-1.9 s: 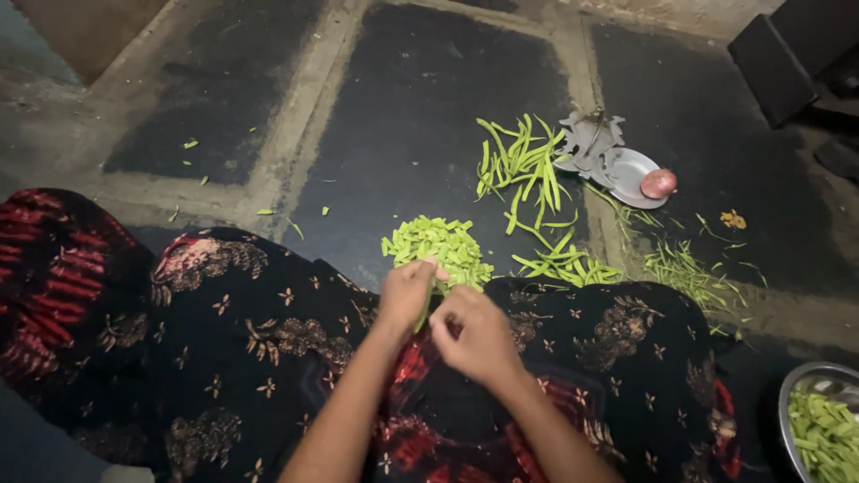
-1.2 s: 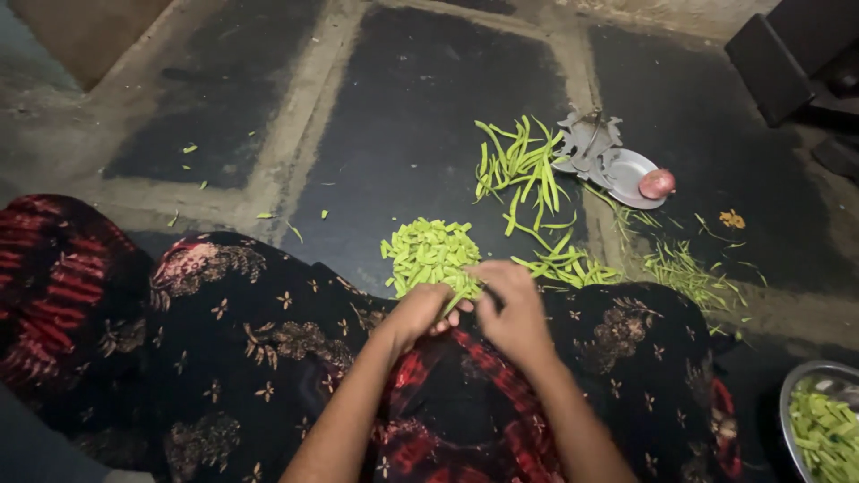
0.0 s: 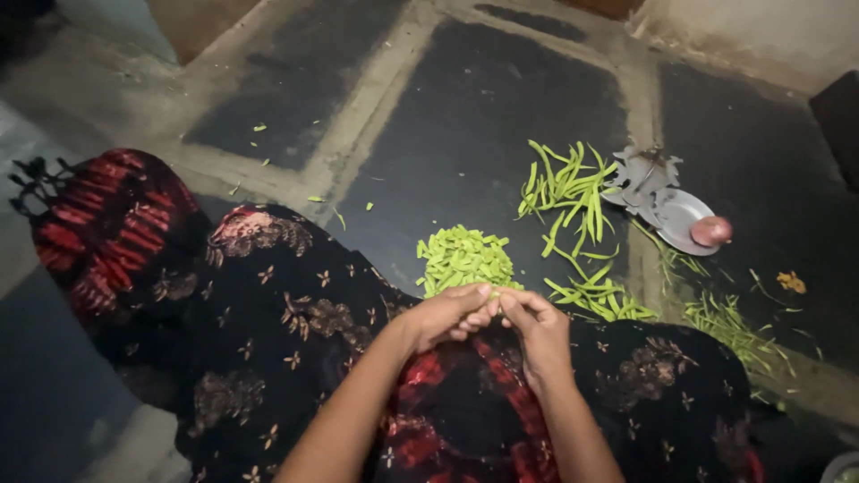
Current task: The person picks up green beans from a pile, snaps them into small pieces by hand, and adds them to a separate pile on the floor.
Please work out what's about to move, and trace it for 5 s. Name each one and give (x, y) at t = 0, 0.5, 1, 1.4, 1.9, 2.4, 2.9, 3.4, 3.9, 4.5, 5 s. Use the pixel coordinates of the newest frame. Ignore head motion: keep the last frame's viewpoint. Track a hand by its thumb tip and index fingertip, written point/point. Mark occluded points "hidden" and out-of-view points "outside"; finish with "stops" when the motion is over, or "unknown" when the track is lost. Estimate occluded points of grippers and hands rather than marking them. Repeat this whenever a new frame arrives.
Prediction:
green bean: (494, 298) (477, 297) (486, 294) (461, 296) (467, 288) (487, 300) (491, 294) (499, 300) (486, 299) (475, 302) (473, 283)
left hand: (489, 287)/(490, 308) (479, 279)/(485, 304) (479, 275)/(476, 305) (464, 266)/(463, 294) (468, 256)/(480, 290) (489, 288)/(484, 310) (486, 278)/(485, 301) (495, 288)/(491, 315) (487, 285)/(483, 311) (474, 282)/(469, 309) (468, 271)/(485, 293)
right hand: (506, 297)/(498, 291) (542, 282)/(536, 272) (496, 292)/(496, 283) (466, 313)/(467, 308) (546, 294)/(570, 266) (495, 303)/(493, 297) (500, 291)/(496, 289) (524, 291)/(518, 283) (523, 290)/(520, 269) (476, 308)/(484, 311) (658, 285)/(697, 279)

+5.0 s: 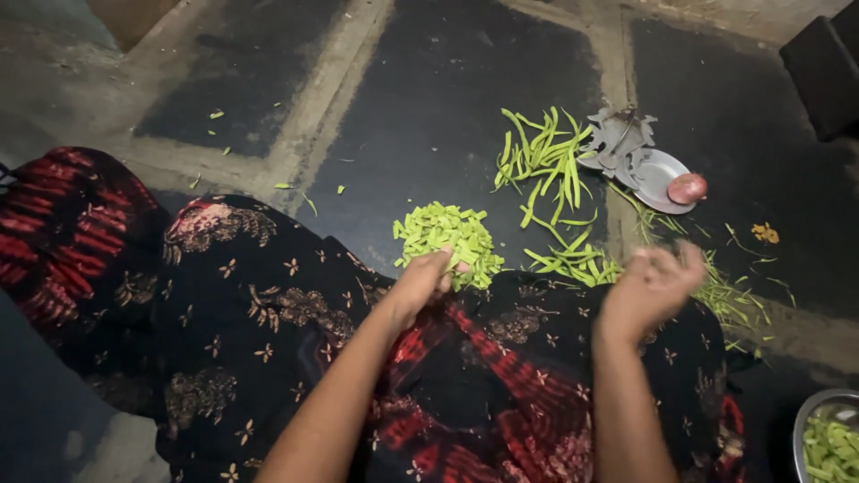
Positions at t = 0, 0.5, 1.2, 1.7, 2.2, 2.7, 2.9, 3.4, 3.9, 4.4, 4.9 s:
green bean: (452, 262) (459, 273) (469, 273) (455, 266) (459, 275) (451, 272) (455, 269) (459, 277) (469, 273) (462, 275) (471, 273)
left hand: (446, 250)/(466, 271) (465, 275)/(459, 258) (466, 261)/(464, 285) (454, 253)/(454, 276) (459, 258)/(460, 283) (449, 251)/(458, 268) (451, 256)/(462, 268) (451, 267)/(464, 275) (462, 262)/(463, 289) (458, 259)/(458, 282) (464, 267)/(462, 284)
right hand: (634, 248)/(672, 239) (469, 281)/(462, 272) (474, 274)/(477, 267) (523, 255)/(523, 248) (468, 274)/(470, 262) (451, 288)/(451, 287) (584, 238)/(588, 236) (466, 285)/(459, 259) (477, 281)/(476, 269) (470, 275)/(470, 270) (488, 267)/(479, 260)

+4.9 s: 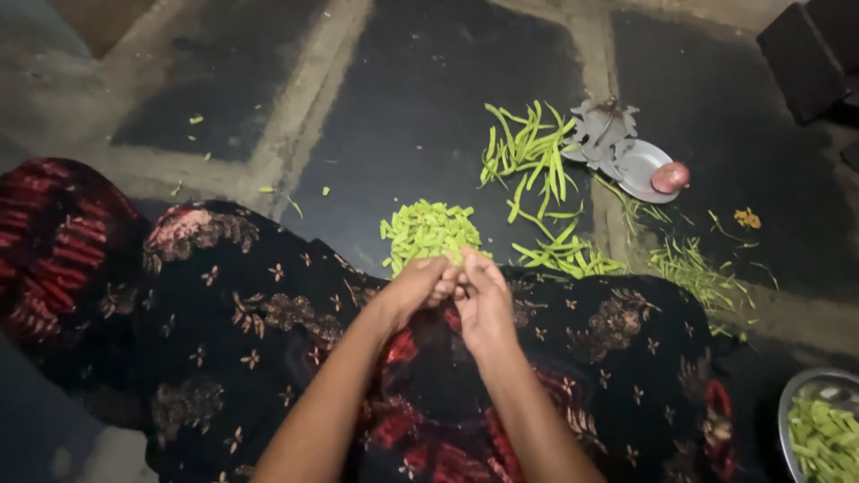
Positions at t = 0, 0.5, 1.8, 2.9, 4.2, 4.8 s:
green bean: hidden hidden hidden (406, 221) (370, 237) (378, 226)
left hand: (448, 262)/(447, 280) (352, 206)/(388, 221) (362, 187)/(366, 197) (412, 218)/(436, 230) (364, 227)/(372, 224) (387, 220)/(388, 219)
right hand: (473, 262)/(464, 255) (477, 263)/(476, 253) (537, 271)/(550, 266) (446, 277)/(437, 268) (484, 267)/(481, 270) (601, 210)/(630, 189)

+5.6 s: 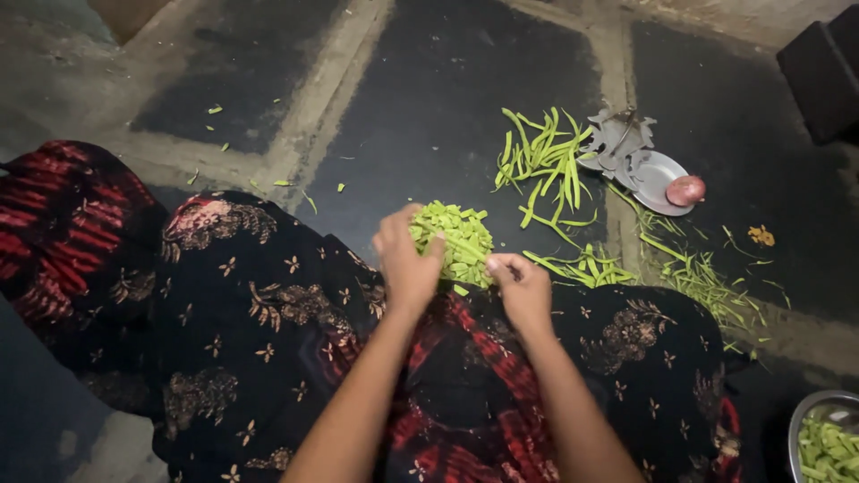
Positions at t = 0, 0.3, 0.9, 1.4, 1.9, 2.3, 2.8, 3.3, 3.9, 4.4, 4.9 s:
green bean: (459, 247) (468, 266) (470, 265) (419, 263) (454, 259) (477, 270) (488, 247) (472, 268) stops
left hand: (438, 239)/(417, 211) (478, 267)/(478, 260) (475, 262)/(473, 256) (423, 227)/(429, 226) (452, 247)/(465, 247) (472, 266)/(472, 274) (463, 241)/(459, 224) (469, 271)/(462, 273) (469, 257)/(469, 276) (470, 261)/(474, 282) (464, 259)/(468, 281)
right hand: (491, 262)/(487, 261) (493, 265)/(488, 263) (488, 262)/(484, 260) (460, 289)/(456, 280) (555, 240)/(563, 211) (490, 267)/(491, 260) (524, 260)/(521, 247) (486, 272)/(482, 264) (483, 267)/(483, 260) (516, 259)/(512, 252) (484, 266)/(483, 253)

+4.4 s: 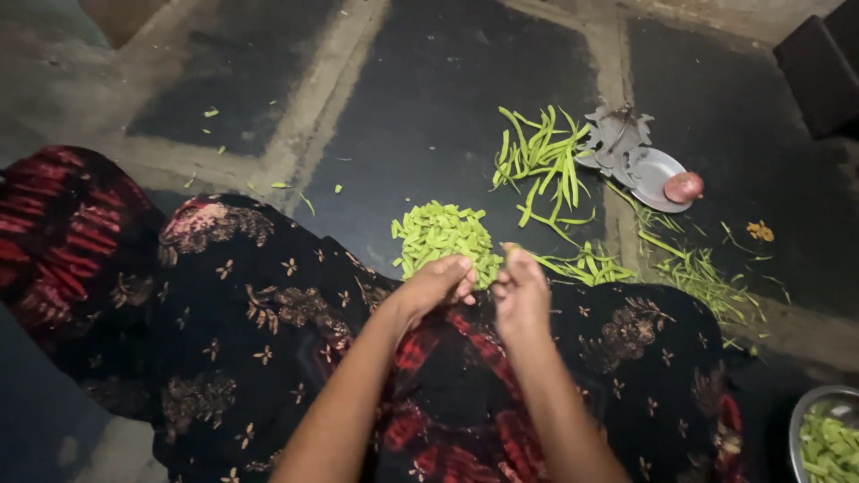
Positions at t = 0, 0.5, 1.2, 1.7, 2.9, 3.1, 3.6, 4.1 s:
green bean: (471, 275) (473, 269) (449, 262) (471, 267) (471, 266) (456, 260) (467, 274) (470, 275)
left hand: (469, 259)/(473, 280) (463, 257)/(467, 279) (446, 247)/(458, 269) (467, 280)/(473, 258) (464, 259)/(470, 272) (453, 251)/(464, 266) (459, 266)/(465, 268) (464, 271)/(465, 284)
right hand: (515, 257)/(511, 249) (483, 264)/(482, 251) (541, 254)/(533, 247) (495, 264)/(496, 247) (484, 264)/(480, 258) (521, 254)/(518, 247) (470, 279)/(464, 260) (481, 275)/(482, 270)

